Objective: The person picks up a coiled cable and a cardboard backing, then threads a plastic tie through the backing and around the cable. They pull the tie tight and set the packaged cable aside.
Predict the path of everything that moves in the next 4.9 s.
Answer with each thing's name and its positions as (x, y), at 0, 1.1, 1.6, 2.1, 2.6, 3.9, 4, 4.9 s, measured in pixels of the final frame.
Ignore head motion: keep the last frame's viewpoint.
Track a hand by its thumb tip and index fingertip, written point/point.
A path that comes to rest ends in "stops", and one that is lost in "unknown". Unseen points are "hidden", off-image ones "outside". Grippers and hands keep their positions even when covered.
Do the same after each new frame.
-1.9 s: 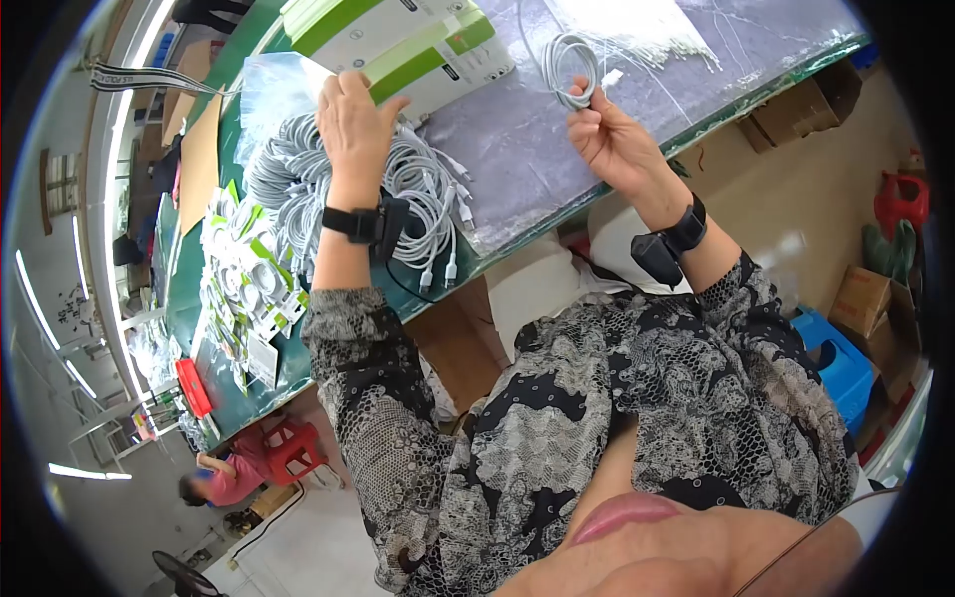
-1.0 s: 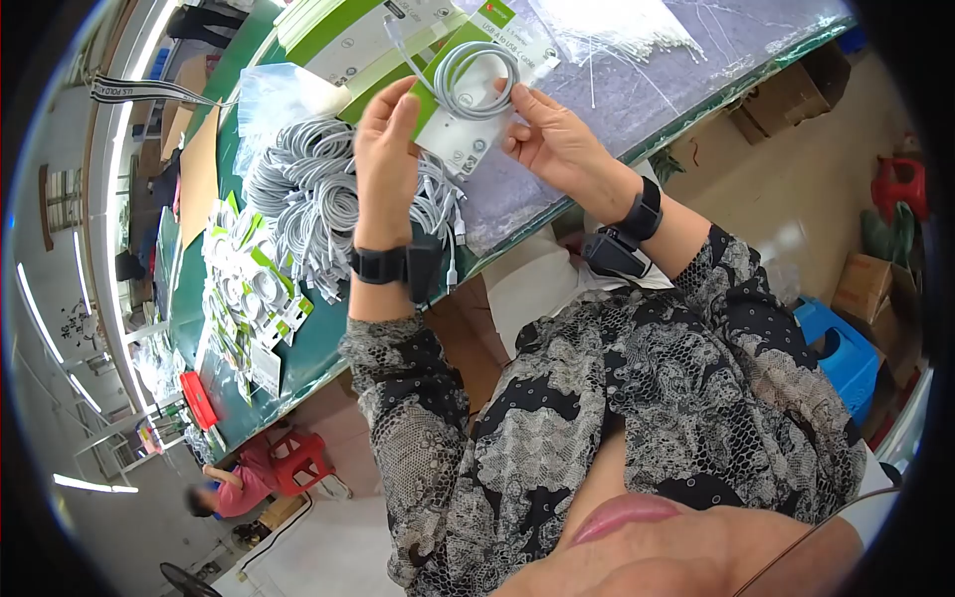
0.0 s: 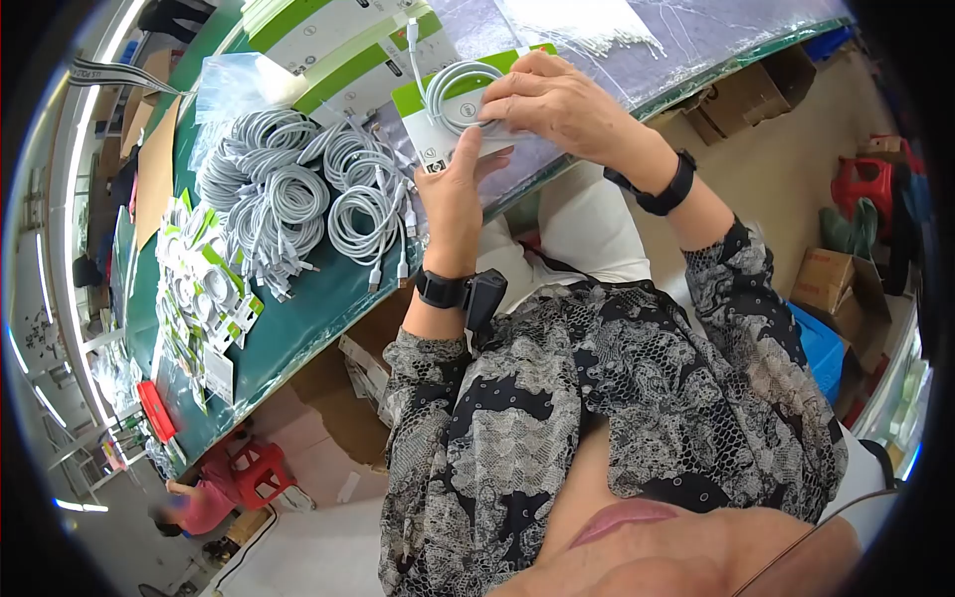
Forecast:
coiled grey USB cable: (464, 99) (473, 110) (465, 120) (468, 126) (451, 128) (461, 89) (462, 91) (472, 97)
green and white backing card: (477, 107) (457, 112) (470, 127) (479, 134) (473, 137) (492, 87) (493, 87) (503, 94)
thin white plastic tie: hidden hidden hidden hidden (554, 72) (514, 133) (505, 134) (505, 136)
left hand: (473, 131)/(476, 120) (450, 145)/(467, 131) (476, 149)/(472, 124) (466, 147)/(475, 130) (451, 149)/(446, 133) (440, 116)/(466, 101) (442, 115)/(469, 106) (452, 122)/(478, 103)
right hand: (519, 119)/(496, 108) (511, 143)/(490, 129) (512, 146)/(491, 134) (506, 152)/(488, 145) (558, 73)/(565, 67) (545, 142)/(545, 135) (539, 144)/(539, 136) (526, 142)/(529, 135)

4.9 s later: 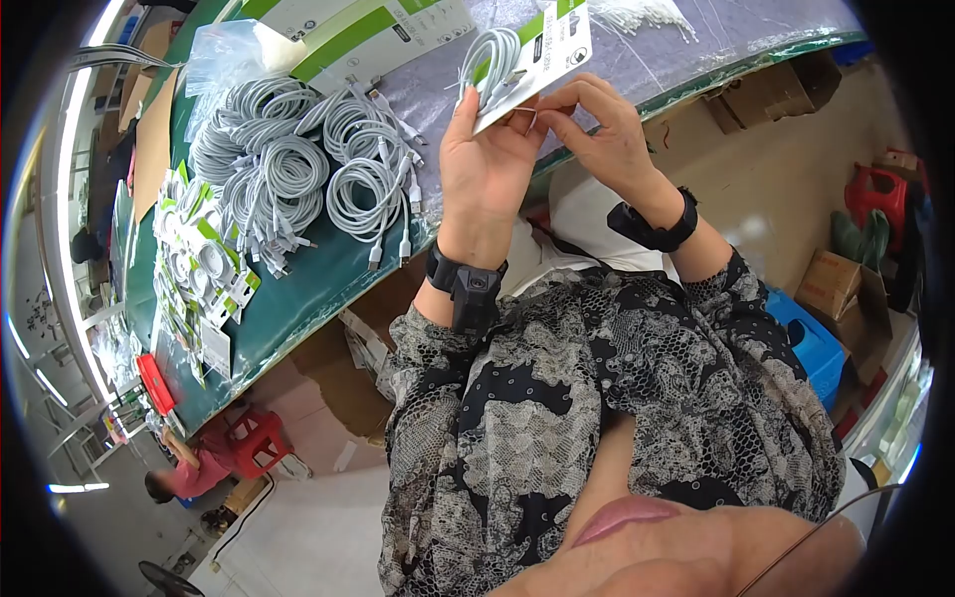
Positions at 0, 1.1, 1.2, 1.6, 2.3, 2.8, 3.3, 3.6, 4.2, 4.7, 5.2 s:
coiled grey USB cable: (489, 66) (503, 82) (502, 84) (531, 89) (507, 77) (490, 70) (503, 79) (654, 208) hidden hidden hidden
green and white backing card: (525, 64) (526, 92) (520, 91) (512, 88) (618, 149) (460, 63) (489, 74) (608, 152) (620, 183) (630, 189) (624, 191)
thin white plastic tie: (525, 110) (535, 155) (535, 157) hidden hidden (530, 127) hidden hidden hidden hidden hidden
left hand: (466, 91)/(496, 73) (504, 114)/(525, 105) (507, 122)/(522, 108) (534, 132)/(518, 107) (583, 169)/(588, 145) (477, 106)/(465, 83) (505, 121)/(499, 96) (593, 170)/(581, 146) (587, 199)/(575, 174) (586, 209)/(578, 164) (582, 205)/(560, 168)
right hand: (548, 118)/(551, 111) (565, 147)/(557, 139) (566, 147)/(555, 140) (567, 131)/(567, 129) (571, 196)/(553, 134) (532, 152)/(538, 129) (538, 121)/(553, 106) (571, 115)/(564, 100) (585, 166)/(544, 140) (567, 153)/(518, 144) (577, 208)/(545, 137)

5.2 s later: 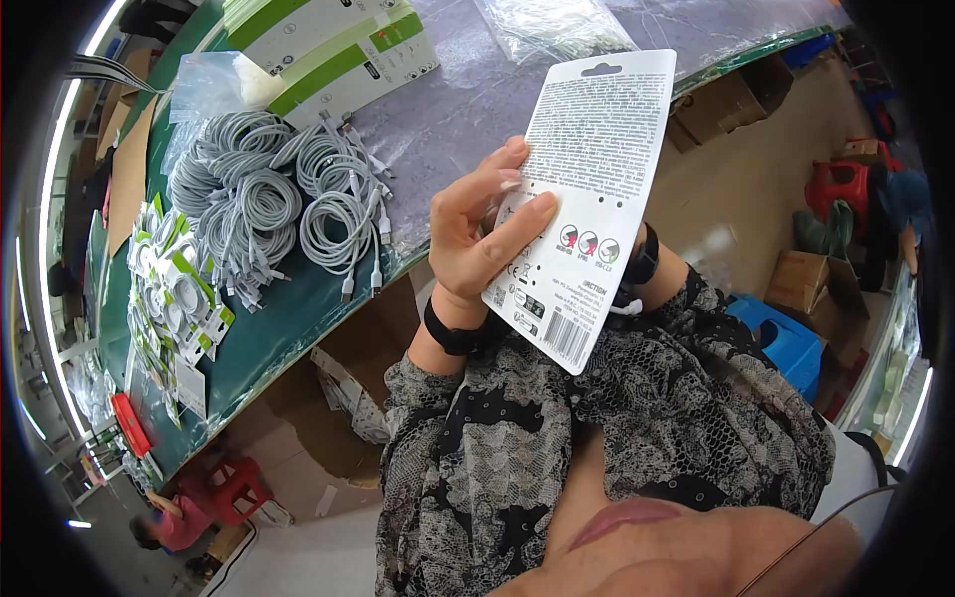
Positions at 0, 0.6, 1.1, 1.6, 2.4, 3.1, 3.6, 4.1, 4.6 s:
coiled grey USB cable: hidden hidden hidden hidden hidden hidden (499, 160) (490, 140) (484, 145)
green and white backing card: (579, 203) (594, 209) (587, 209) (583, 207) (596, 218) (597, 217) (480, 130) (475, 139) (468, 141)
thin white plastic tie: hidden hidden hidden hidden hidden hidden hidden (543, 144) (510, 161)
left hand: (542, 221)/(519, 187) (552, 235)/(533, 185) (555, 224)/(565, 213) (555, 225)/(557, 210) (558, 240)/(546, 213) (574, 234)/(571, 206) (494, 179)/(488, 164) (488, 178)/(473, 156) (484, 181)/(456, 157)
right hand: (537, 224)/(505, 162) (548, 184)/(501, 162) (545, 181)/(497, 159) (534, 197)/(521, 165) (547, 171)/(490, 176) (526, 209)/(502, 190) (518, 198)/(507, 191) (529, 165)/(522, 160) (534, 177)/(532, 162)

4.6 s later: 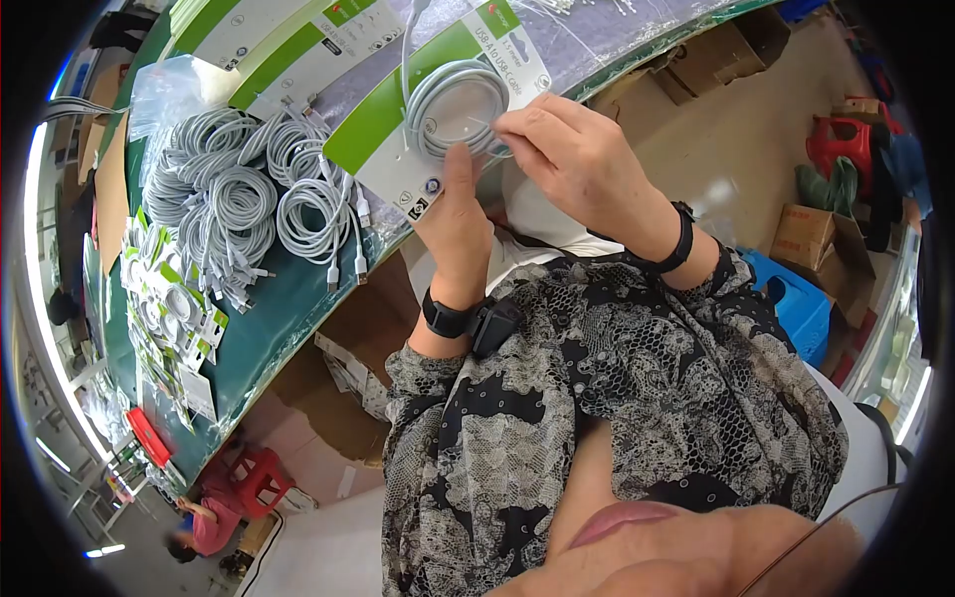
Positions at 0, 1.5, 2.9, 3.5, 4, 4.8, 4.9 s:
coiled grey USB cable: (457, 110) (475, 125) (418, 119) (428, 128) (441, 134) (515, 159) (480, 120)
green and white backing card: (437, 109) (469, 121) (416, 122) (410, 134) (423, 141) (496, 166) (464, 123)
thin white plastic tie: (483, 127) (489, 157) hidden hidden hidden hidden hidden
left hand: (460, 151)/(427, 127) (465, 166)/(445, 142) (418, 157)/(407, 130) (440, 170)/(427, 140) (458, 178)/(438, 142) (462, 154)/(470, 132) (451, 139)/(452, 123)
right hand: (513, 142)/(509, 126) (487, 172)/(473, 114) (487, 159)/(507, 141) (481, 150)/(482, 142) (470, 108)/(461, 48) (497, 133)/(486, 125) (516, 122)/(520, 91)

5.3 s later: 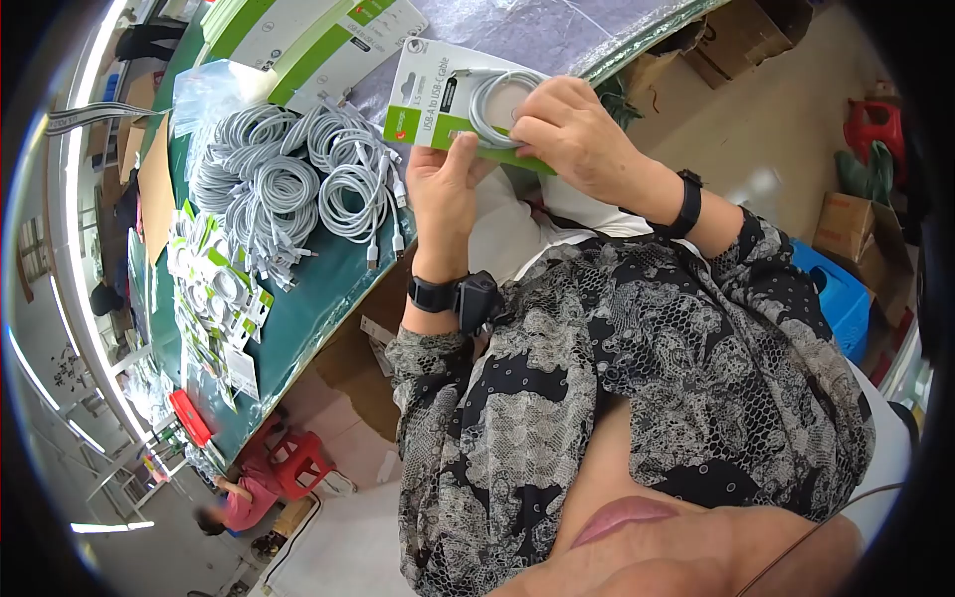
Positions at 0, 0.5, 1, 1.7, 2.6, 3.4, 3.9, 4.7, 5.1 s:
coiled grey USB cable: (507, 109) (499, 109) (496, 100) (459, 125) (413, 113) (417, 95) (394, 70) hidden hidden
green and white backing card: (477, 107) (468, 116) (468, 113) (454, 132) (417, 127) (422, 101) (415, 67) (361, 56) (361, 58)
left hand: (464, 134)/(459, 113) (466, 145)/(453, 124) (472, 136)/(461, 115) (434, 165)/(424, 142) (393, 150)/(384, 126) (391, 137)/(384, 113) (378, 117)/(402, 91) (390, 108)/(396, 97) (393, 108)/(400, 95)
right hand: (528, 154)/(518, 127) (528, 134)/(507, 80) (510, 146)/(495, 116) (568, 14)/(570, 6) (564, 177)/(560, 176) (551, 24)/(526, 18) (472, 85)/(462, 78) (445, 117)/(457, 85) (442, 126)/(455, 92)

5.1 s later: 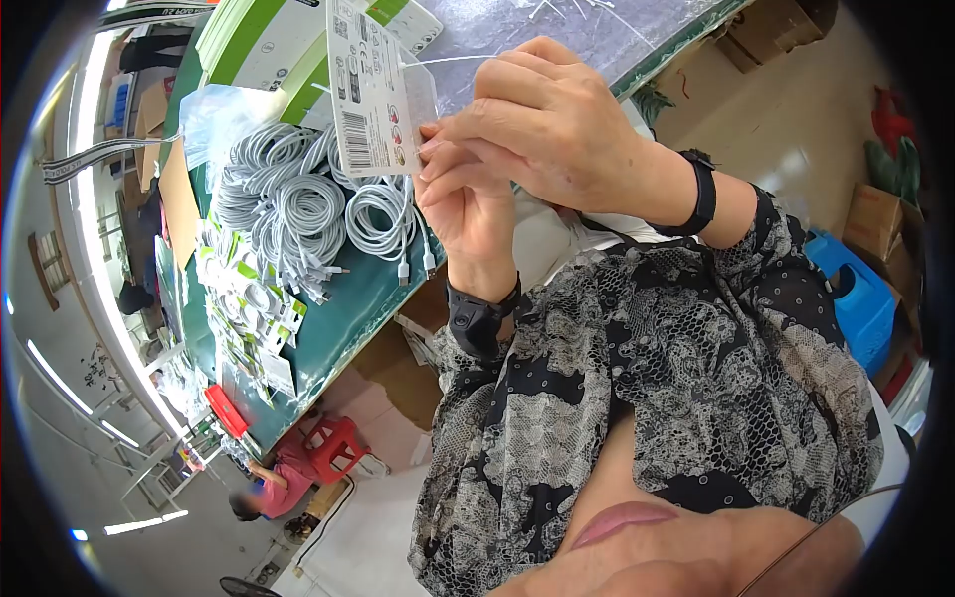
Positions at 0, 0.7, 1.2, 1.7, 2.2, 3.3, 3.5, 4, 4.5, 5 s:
coiled grey USB cable: hidden (434, 78) (492, 89) hidden hidden (497, 103) (497, 108) (481, 97) (474, 95) (502, 96)
green and white backing card: (375, 88) (436, 83) (450, 112) (553, 171) (589, 193) (450, 122) (452, 124) (449, 107) (443, 107) (461, 103)
thin white plastic tie: (445, 60) (391, 67) (377, 77) (552, 118) (602, 143) (385, 72) (391, 78) (426, 74) (419, 74) (451, 65)
thin white plastic tie: (425, 131) (472, 136) (455, 120) (424, 93) (476, 112) (543, 169) (531, 157) (515, 143) (510, 203) (524, 202)
left hand: (415, 138)/(420, 128) (424, 134)/(442, 103) (472, 151)/(455, 129) (533, 184)/(489, 164) (536, 191)/(522, 176) (477, 167)/(428, 134) (474, 168)/(421, 139) (467, 157)/(452, 121) (455, 159)/(438, 128) (483, 156)/(456, 129)
right hand: (466, 168)/(477, 133) (550, 129)/(538, 107) (526, 136)/(511, 134) (550, 133)/(523, 98) (544, 238)/(498, 181) (561, 148)/(559, 129) (544, 173)/(551, 151) (537, 149)/(547, 137) (536, 182)/(539, 170) (545, 196)/(550, 190)

